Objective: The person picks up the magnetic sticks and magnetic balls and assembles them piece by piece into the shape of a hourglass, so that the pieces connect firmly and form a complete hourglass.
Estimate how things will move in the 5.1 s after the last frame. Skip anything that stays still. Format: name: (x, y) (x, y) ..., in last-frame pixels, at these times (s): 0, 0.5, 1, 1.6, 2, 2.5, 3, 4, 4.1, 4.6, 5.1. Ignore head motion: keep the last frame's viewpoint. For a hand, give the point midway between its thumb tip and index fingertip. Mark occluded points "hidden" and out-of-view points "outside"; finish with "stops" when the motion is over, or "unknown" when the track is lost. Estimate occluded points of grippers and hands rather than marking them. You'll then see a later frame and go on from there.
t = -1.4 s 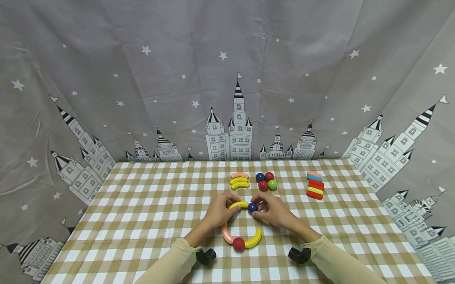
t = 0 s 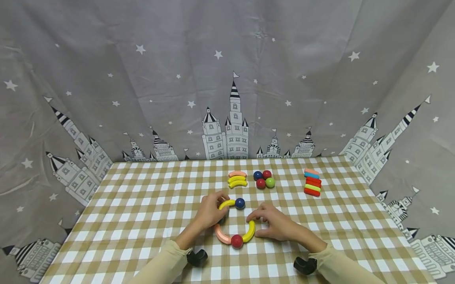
ring of curved magnetic sticks and balls: (235, 224) (234, 224) (234, 224) (237, 223) (238, 223) (238, 221) (239, 221) (239, 220) (239, 219) (238, 215) (232, 211)
blue magnetic ball: (240, 204) (239, 203) (239, 203) (239, 205) (238, 205) (238, 205) (238, 205) (237, 203) (236, 204) (226, 203) (219, 203)
left hand: (220, 203) (219, 203) (220, 203) (221, 207) (223, 206) (223, 207) (223, 208) (231, 203) (230, 202) (220, 201) (213, 200)
right hand: (242, 227) (242, 226) (242, 221) (245, 209) (242, 210) (239, 208) (239, 207) (241, 227) (241, 225) (242, 209) (236, 201)

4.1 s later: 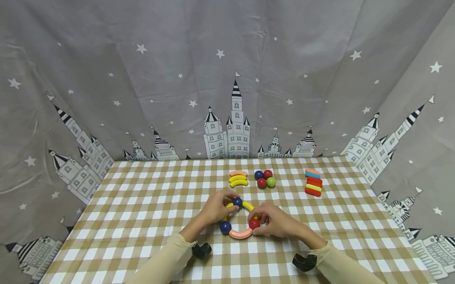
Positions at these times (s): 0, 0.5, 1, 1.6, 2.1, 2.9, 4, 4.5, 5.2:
ring of curved magnetic sticks and balls: (240, 219) (239, 214) (233, 210) stops
blue magnetic ball: (237, 203) (227, 202) (220, 202) stops
red magnetic stick: (313, 192) (313, 192) (313, 192) (313, 192) (313, 192) (312, 192) (312, 198) (308, 203) (291, 196)
left hand: (231, 201) (221, 200) (214, 199) stops
right hand: (242, 224) (243, 208) (236, 201) (238, 198) (266, 192) (302, 193) (302, 199) (299, 203) (281, 195)

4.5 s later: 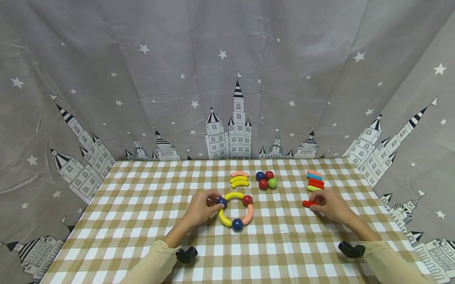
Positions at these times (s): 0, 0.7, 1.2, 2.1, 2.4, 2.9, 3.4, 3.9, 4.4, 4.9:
red magnetic stick: (310, 204) (293, 197) (272, 194) (250, 192) stops
right hand: (300, 205) (282, 196) (263, 192) (241, 191) (241, 190) (240, 189) (239, 189) (239, 189) (254, 188) (289, 186)

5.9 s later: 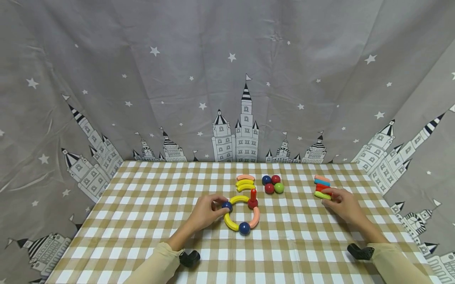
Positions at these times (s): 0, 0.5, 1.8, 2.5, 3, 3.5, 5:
light green magnetic stick: (322, 195) (323, 200) (308, 200) (284, 202) (261, 209) (247, 216) (252, 217)
right hand: (312, 197) (312, 201) (295, 199) (273, 201) (251, 208) (238, 214) (241, 221)

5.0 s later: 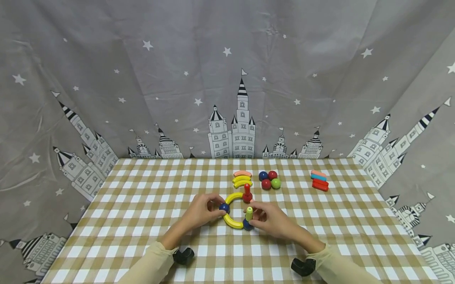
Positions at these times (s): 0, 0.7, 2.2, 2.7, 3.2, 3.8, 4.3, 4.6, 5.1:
ring of curved magnetic sticks and balls: (240, 211) (244, 211) (248, 212) stops
blue magnetic ball: (224, 209) (236, 223) (255, 225) (257, 225) stops
red magnetic stick: (247, 190) (236, 190) (233, 202) stops
light green magnetic stick: (249, 214) (260, 202) (255, 193) stops
left hand: (218, 207) (224, 222) (224, 205) (224, 208) stops
right hand: (238, 217) (252, 204) (249, 197) (247, 194) (245, 196) (247, 195) (257, 194) (273, 189) (302, 184)

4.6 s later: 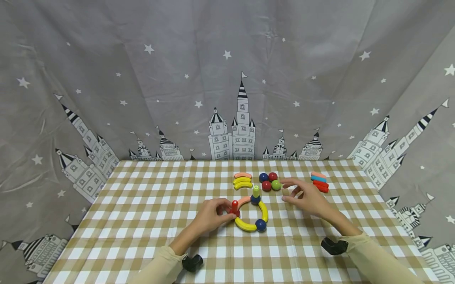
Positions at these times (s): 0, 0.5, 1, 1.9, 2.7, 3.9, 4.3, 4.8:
red magnetic stick: (322, 189) (322, 189) (320, 188) (321, 190) (319, 193) (313, 198) (304, 198) (280, 204)
right hand: (273, 190) (302, 186) (311, 187) (311, 193) (308, 193) (299, 198) (292, 198) (269, 203)

